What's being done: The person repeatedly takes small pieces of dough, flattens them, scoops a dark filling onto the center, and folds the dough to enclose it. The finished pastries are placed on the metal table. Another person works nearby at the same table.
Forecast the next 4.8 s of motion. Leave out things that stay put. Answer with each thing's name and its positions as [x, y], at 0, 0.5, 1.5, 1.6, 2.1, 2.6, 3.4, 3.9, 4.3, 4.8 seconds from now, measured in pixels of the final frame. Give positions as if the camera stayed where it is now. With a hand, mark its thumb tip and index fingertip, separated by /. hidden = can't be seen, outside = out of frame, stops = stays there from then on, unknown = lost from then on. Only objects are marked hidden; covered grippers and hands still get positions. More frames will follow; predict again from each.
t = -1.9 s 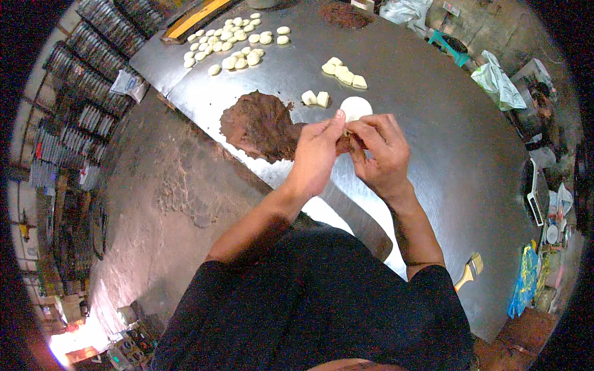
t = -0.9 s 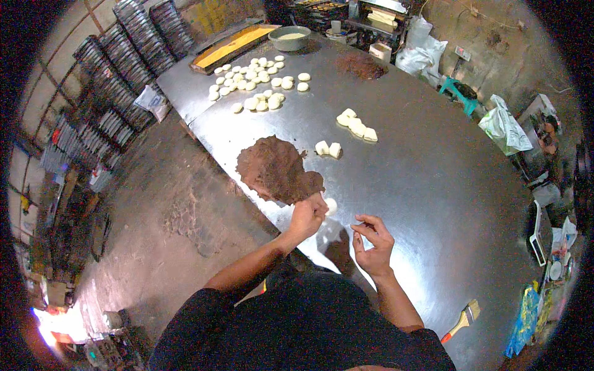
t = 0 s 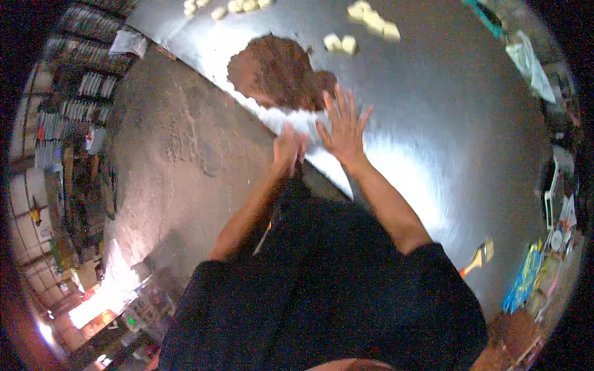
white filled dough bun: [321, 91] [306, 83] hidden hidden hidden hidden hidden hidden hidden hidden
pale dough piece: [332, 43] [332, 43] [316, 105] [337, 120] [330, 139] [432, 105] [311, 94] [328, 120] [350, 114] [365, 104]
pale dough piece: [349, 45] [349, 45] [434, 101] [455, 75] [383, 75] stops
left hand: [287, 122]/[307, 139] [245, 159]/[261, 170] [313, 110]/[312, 98] [335, 128]/[337, 120] [336, 143]/[334, 131] [438, 89]/[419, 114] [258, 132]/[277, 137] [280, 109]/[296, 116] [341, 104]/[352, 104] [361, 105]/[363, 96]
right hand: [318, 119]/[324, 91] [321, 79]/[321, 66] [420, 90]/[428, 74] [445, 78]/[458, 63] [374, 117]/[374, 113] [463, 82]/[445, 95] [310, 104]/[308, 101] [326, 113]/[325, 116] [354, 120]/[364, 112] [369, 120]/[386, 114]

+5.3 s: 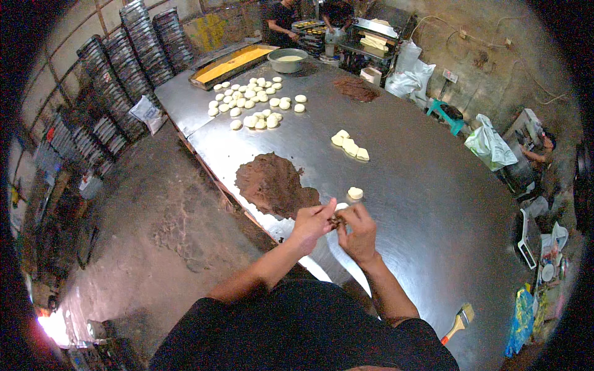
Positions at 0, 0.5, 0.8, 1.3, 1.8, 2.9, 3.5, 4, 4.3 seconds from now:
pale dough piece: [341, 210] [346, 195] [355, 198] [362, 198] [360, 206] hidden [329, 250] [323, 256] [326, 253]
left hand: [332, 205]/[338, 208] [343, 198]/[348, 200] [346, 196]/[353, 201] [353, 197]/[359, 208] [353, 212]/[358, 217] [285, 227]/[291, 235] [319, 250]/[323, 248] [263, 235]/[266, 241] [254, 250]/[258, 258]
right hand: [341, 223]/[341, 214] [349, 216]/[354, 207] [354, 218]/[359, 209] [358, 212]/[363, 206] [353, 229]/[353, 219] [302, 226]/[307, 207] [359, 190]/[354, 175] [309, 221]/[315, 207] [330, 255]/[336, 248]

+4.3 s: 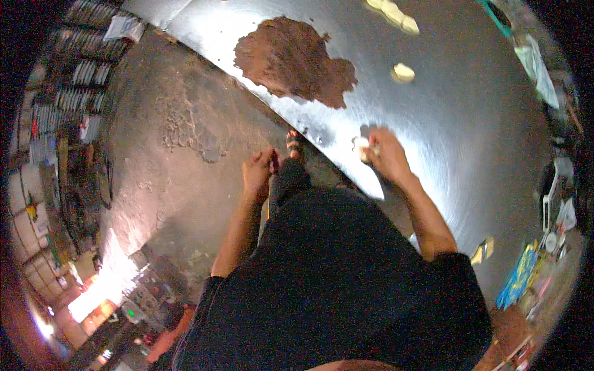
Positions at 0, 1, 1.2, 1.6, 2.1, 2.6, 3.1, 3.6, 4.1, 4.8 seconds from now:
pale dough piece: [402, 72] [400, 72] [398, 86] [415, 121] [414, 133] [360, 113] [340, 55] [349, 105] [372, 115] [372, 114]
left hand: [271, 148]/[277, 156] [262, 144]/[265, 143] [304, 121]/[307, 125] [413, 128]/[414, 115] [420, 97]/[407, 121] [253, 130]/[271, 133] [283, 141]/[294, 144] [299, 108]/[312, 116] [359, 99]/[367, 96] [353, 90]/[370, 95]
right hand: [368, 151]/[376, 143] [391, 75]/[399, 66] [385, 80]/[393, 87] [409, 113]/[418, 107] [411, 117]/[411, 117] [367, 116]/[361, 104] [349, 71]/[344, 56] [350, 89]/[345, 95] [382, 100]/[384, 98] [387, 104]/[390, 100]

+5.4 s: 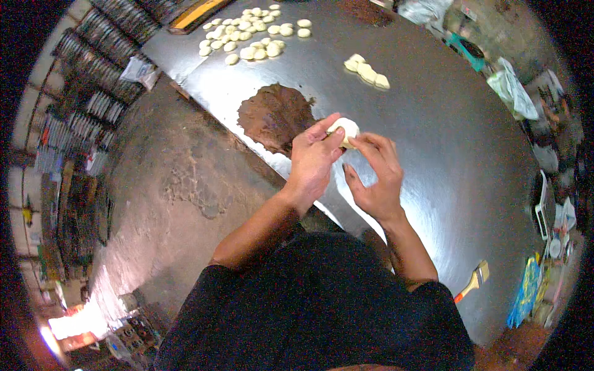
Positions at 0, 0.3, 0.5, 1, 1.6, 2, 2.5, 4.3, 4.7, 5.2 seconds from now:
pale dough piece: [344, 131] [375, 128] [384, 129] [414, 130] [357, 192] [348, 185] [334, 173] hidden hidden hidden
pale dough piece: [369, 76] [369, 76] [369, 76] [369, 76] [369, 76] [369, 76] [369, 76] [330, 187] [417, 148] [324, 185]
left hand: [345, 130]/[345, 118] [364, 128]/[368, 120] [371, 122]/[378, 120] [402, 142]/[401, 140] [358, 190]/[345, 187] [309, 161]/[316, 178] [245, 196]/[258, 207] [336, 192]/[335, 182] [404, 155]/[398, 156] [294, 163]/[309, 177]
right hand: [354, 163]/[359, 151] [370, 152]/[376, 135] [383, 151]/[392, 136] [403, 151]/[408, 145] [399, 168]/[398, 158] [336, 165]/[343, 146] [333, 170]/[334, 155] [380, 133]/[382, 121] [426, 129]/[414, 135] [328, 171]/[324, 170]

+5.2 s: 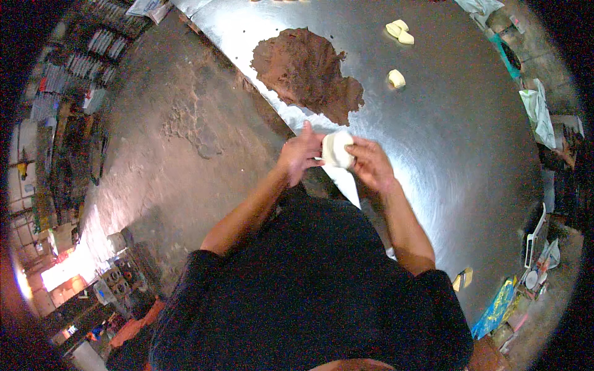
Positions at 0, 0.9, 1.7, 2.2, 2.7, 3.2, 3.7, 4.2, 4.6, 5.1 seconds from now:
pale dough piece: [338, 149] [355, 132] [382, 101] [404, 108] [418, 112] [364, 163] [366, 172] [369, 183] hidden hidden
pale dough piece: [396, 79] [396, 79] [396, 79] [396, 79] [396, 79] [396, 79] [396, 79] [396, 79] [388, 92] [375, 110]
left hand: [312, 123]/[325, 141] [353, 108]/[368, 123] [397, 115]/[402, 107] [419, 121]/[425, 114] [428, 138]/[428, 130] [359, 176]/[358, 172] [343, 151]/[339, 159] [267, 150]/[273, 159] [259, 139]/[265, 146] [288, 124]/[291, 126]
right hand: [350, 140]/[345, 138] [378, 122]/[367, 121] [403, 153]/[416, 149] [425, 153]/[440, 153] [417, 163]/[431, 154] [404, 171]/[403, 169] [376, 140]/[388, 111] [365, 180]/[372, 169] [371, 53]/[375, 37] [379, 99]/[381, 103]

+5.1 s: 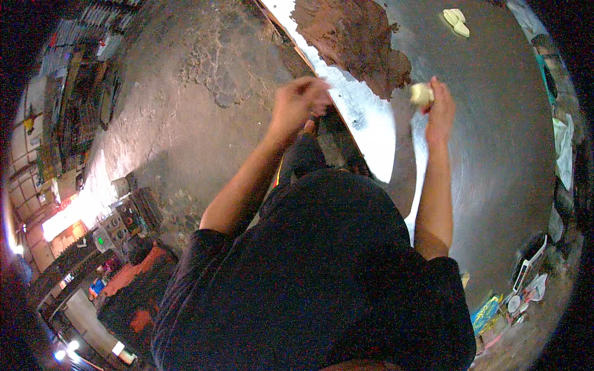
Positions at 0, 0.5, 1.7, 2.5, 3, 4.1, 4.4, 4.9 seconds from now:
pale dough piece: [421, 94] [492, 161] [392, 117] [459, 135] [489, 154] [425, 129] [396, 141] hidden
left hand: [330, 87]/[331, 89] [492, 160]/[473, 155] [350, 80]/[361, 95] [458, 128]/[465, 117] [483, 138]/[487, 129] [419, 130]/[419, 127] [389, 138]/[385, 132] [377, 93]/[372, 106]
right hand: [429, 83]/[428, 88] [507, 142]/[496, 138] [405, 106]/[395, 106] [456, 140]/[468, 137] [473, 159]/[489, 160] [461, 197]/[466, 191] [442, 168]/[444, 160] [402, 102]/[418, 84]

